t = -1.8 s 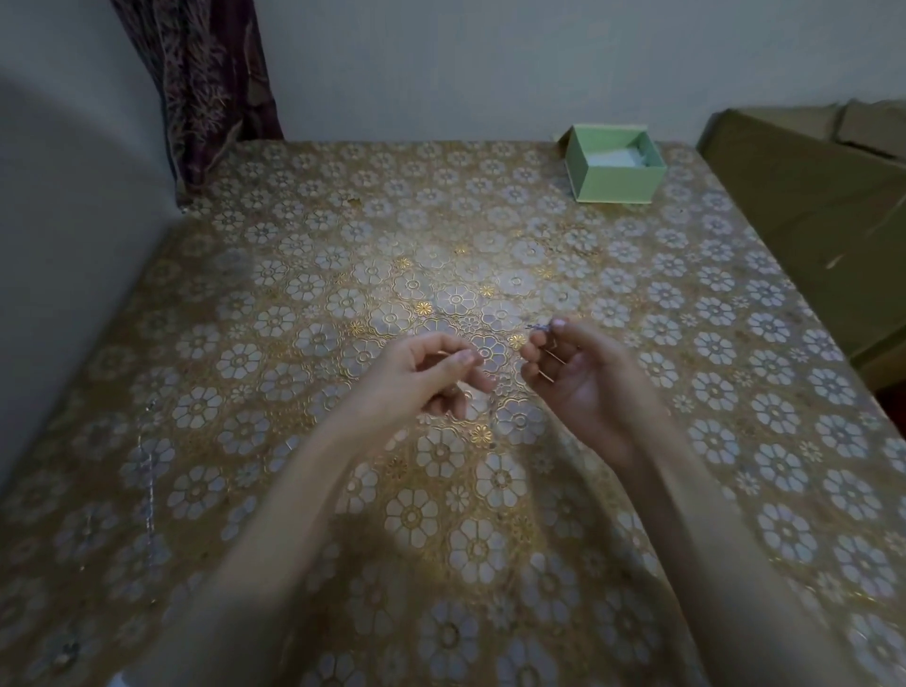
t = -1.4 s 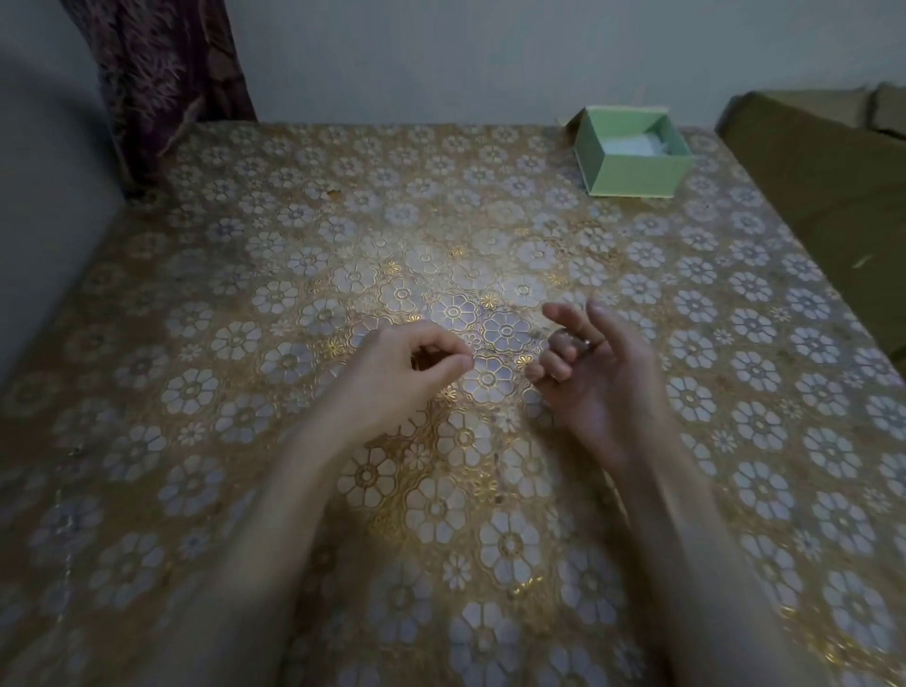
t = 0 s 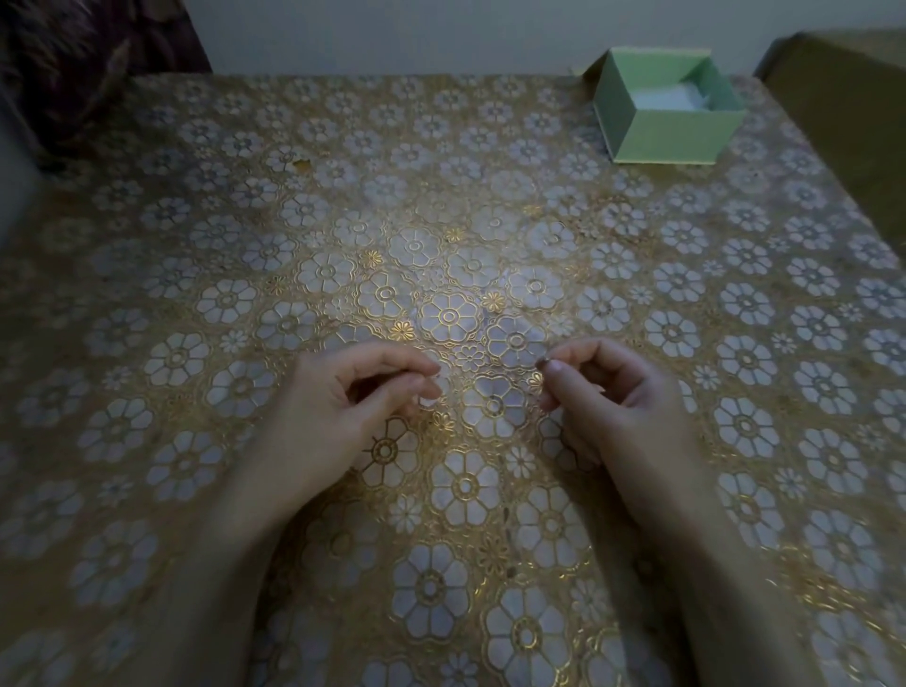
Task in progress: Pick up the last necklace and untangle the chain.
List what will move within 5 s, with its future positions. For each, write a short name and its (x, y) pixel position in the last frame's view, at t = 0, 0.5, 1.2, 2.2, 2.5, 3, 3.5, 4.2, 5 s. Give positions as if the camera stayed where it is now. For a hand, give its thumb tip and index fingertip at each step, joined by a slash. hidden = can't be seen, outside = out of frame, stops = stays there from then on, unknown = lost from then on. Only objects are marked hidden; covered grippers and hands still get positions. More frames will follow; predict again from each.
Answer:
thin metal chain necklace: (542, 364) (538, 371) (516, 392) (500, 406) (497, 407) (521, 396) (510, 396) stops
left hand: (428, 380)/(443, 363) (415, 378)/(420, 387) (509, 392)/(525, 379) (486, 404)/(479, 405) (481, 401)/(476, 400) (450, 389)/(446, 390) (461, 381)/(462, 366) (496, 390)/(490, 392) (494, 398)/(488, 394)
right hand: (541, 365)/(542, 376) (538, 369)/(541, 383) (518, 397)/(524, 407) (505, 412)/(508, 419) (498, 415)/(503, 424) (525, 398)/(523, 411) (509, 401)/(512, 413) (499, 408)/(506, 418) (502, 401)/(510, 410)

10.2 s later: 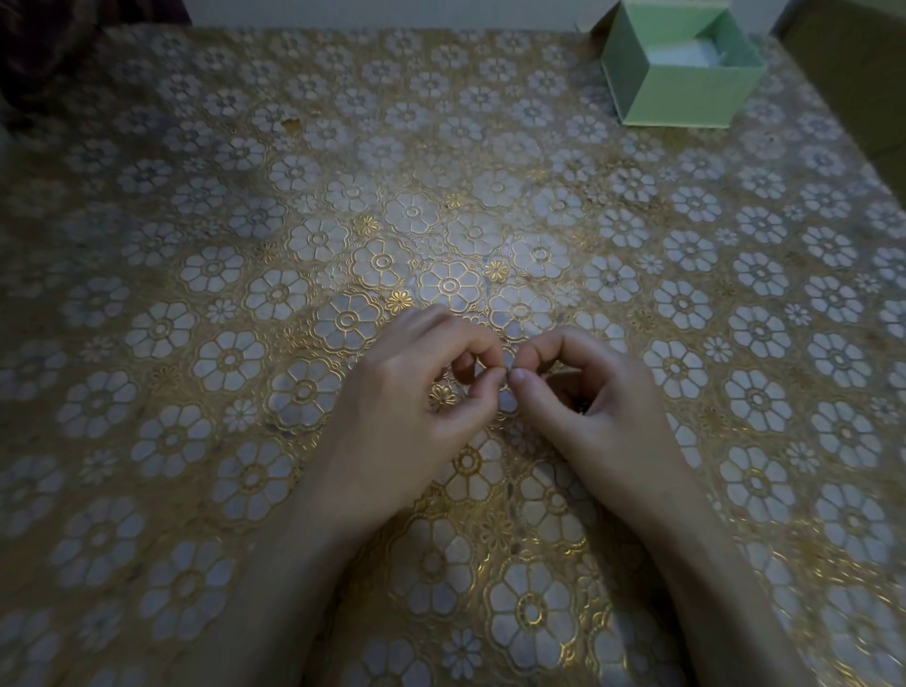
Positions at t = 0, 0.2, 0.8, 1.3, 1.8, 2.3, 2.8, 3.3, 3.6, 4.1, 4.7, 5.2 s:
left hand: (496, 367)/(498, 372) (496, 368)/(495, 372) (504, 379)/(518, 362) (503, 381)/(502, 388) (498, 385)/(497, 384) (497, 389)/(498, 387) (496, 386)/(493, 386) (495, 378)/(492, 383) (495, 384)/(492, 384) (493, 385)/(495, 385) (503, 390)/(494, 385) (497, 390)/(495, 375)
right hand: (506, 378)/(513, 389) (508, 377)/(515, 390) (507, 388)/(517, 395) (502, 391)/(514, 392) stops

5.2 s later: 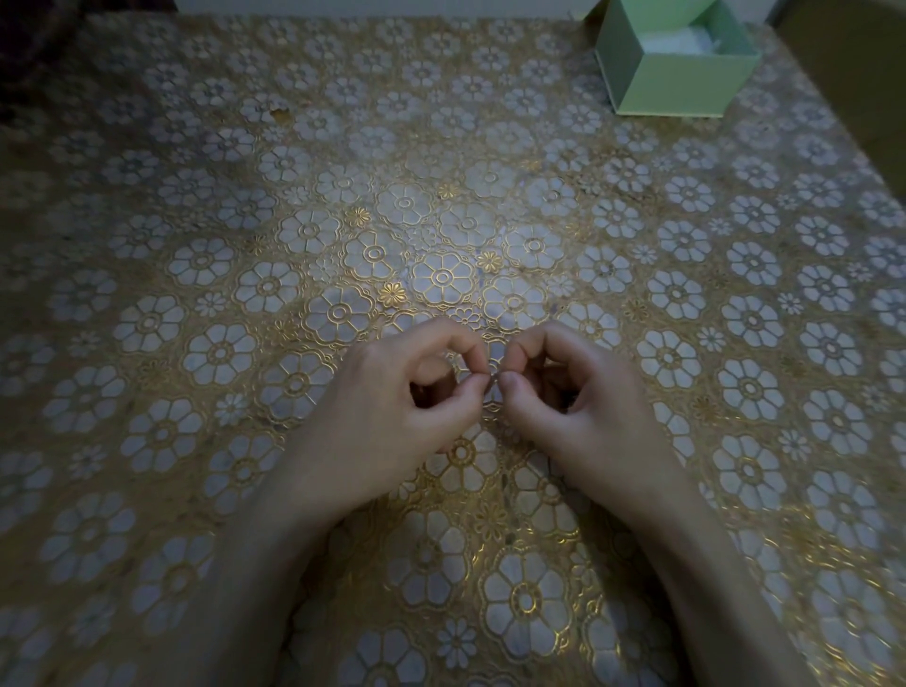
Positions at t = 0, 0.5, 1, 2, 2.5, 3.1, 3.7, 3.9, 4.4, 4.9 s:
left hand: (489, 380)/(488, 366) (483, 382)/(481, 387) (486, 389)/(490, 378) (482, 387)/(486, 386) (491, 373)/(484, 372) (482, 365)/(468, 357) (488, 370)/(476, 359) (488, 361)/(483, 353) (487, 364)/(492, 367) (485, 374)/(482, 375)
right hand: (493, 386)/(506, 389) (488, 381)/(488, 386) (494, 385)/(504, 392) (493, 383)/(490, 386) (494, 373)/(496, 387) (490, 375)/(488, 375) (489, 379)/(491, 387) stops

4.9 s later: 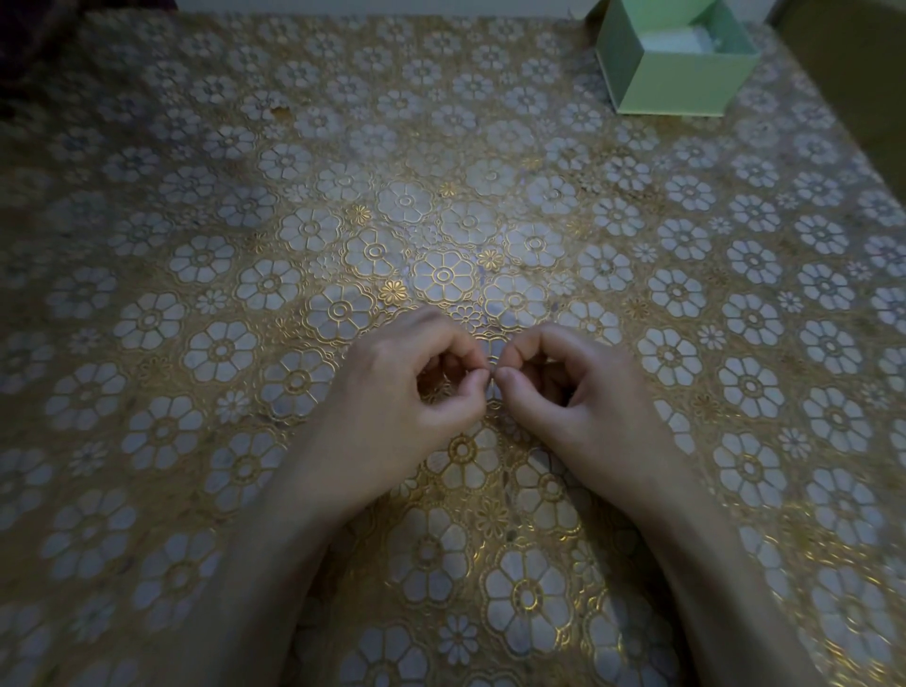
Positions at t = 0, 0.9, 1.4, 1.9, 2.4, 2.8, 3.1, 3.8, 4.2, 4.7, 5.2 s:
left hand: (486, 372)/(483, 373) (484, 372)/(482, 374) (497, 368)/(485, 363) (496, 373)/(488, 375) (501, 370)/(501, 364) (507, 378)/(488, 373) (494, 371)/(482, 357) (498, 368)/(489, 356) (497, 363)/(493, 369) (487, 366)/(488, 370) (487, 369)/(486, 374)
right hand: (489, 378)/(498, 386) (504, 362)/(512, 376) (513, 353)/(516, 361) (510, 353)/(515, 364) (521, 350)/(519, 357) (500, 368)/(491, 360) (494, 379)/(501, 386) (494, 373)/(500, 387) (498, 369)/(503, 378) (493, 365)/(501, 380) (488, 374)/(498, 382)

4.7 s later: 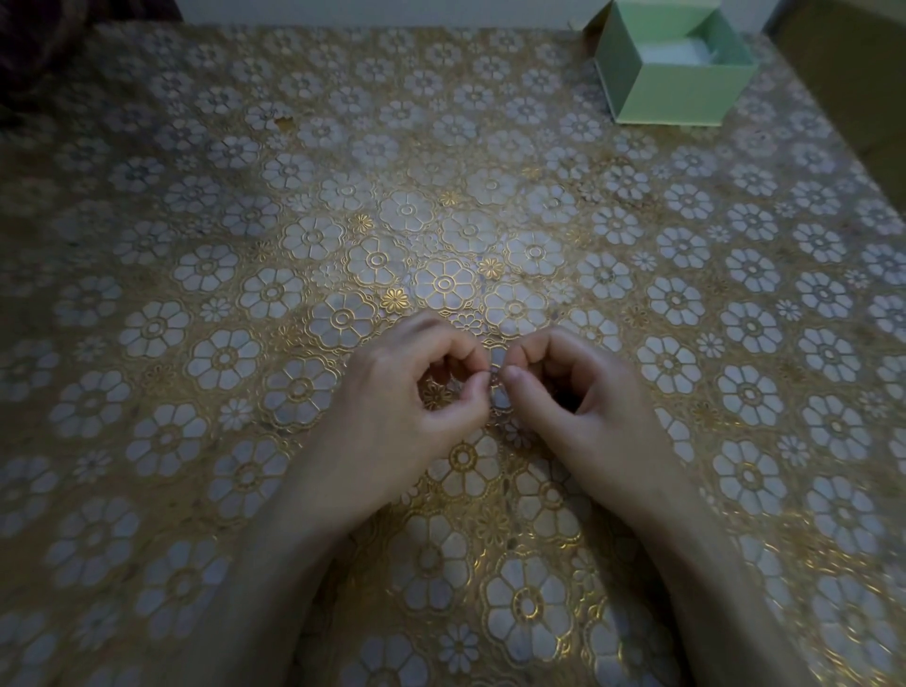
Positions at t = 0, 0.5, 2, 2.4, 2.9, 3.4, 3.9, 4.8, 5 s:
thin metal chain necklace: (497, 371) (494, 376) (495, 370) (493, 378) (497, 375) (496, 368) (494, 377) (488, 394) (487, 394)
left hand: (488, 375)/(489, 378) (488, 377)/(487, 382) (489, 370)/(487, 377) (490, 374)/(487, 380) (487, 379)/(480, 380) (488, 373)/(481, 378) (490, 377)/(483, 384) (479, 391)/(470, 388) (479, 388)/(469, 387)
right hand: (494, 374)/(502, 388) (489, 382)/(498, 390) (492, 375)/(500, 382) (493, 384)/(502, 391) (500, 378)/(514, 385) (501, 368)/(496, 376) (492, 384)/(498, 392) (491, 394)/(491, 394) (489, 393)/(490, 395)

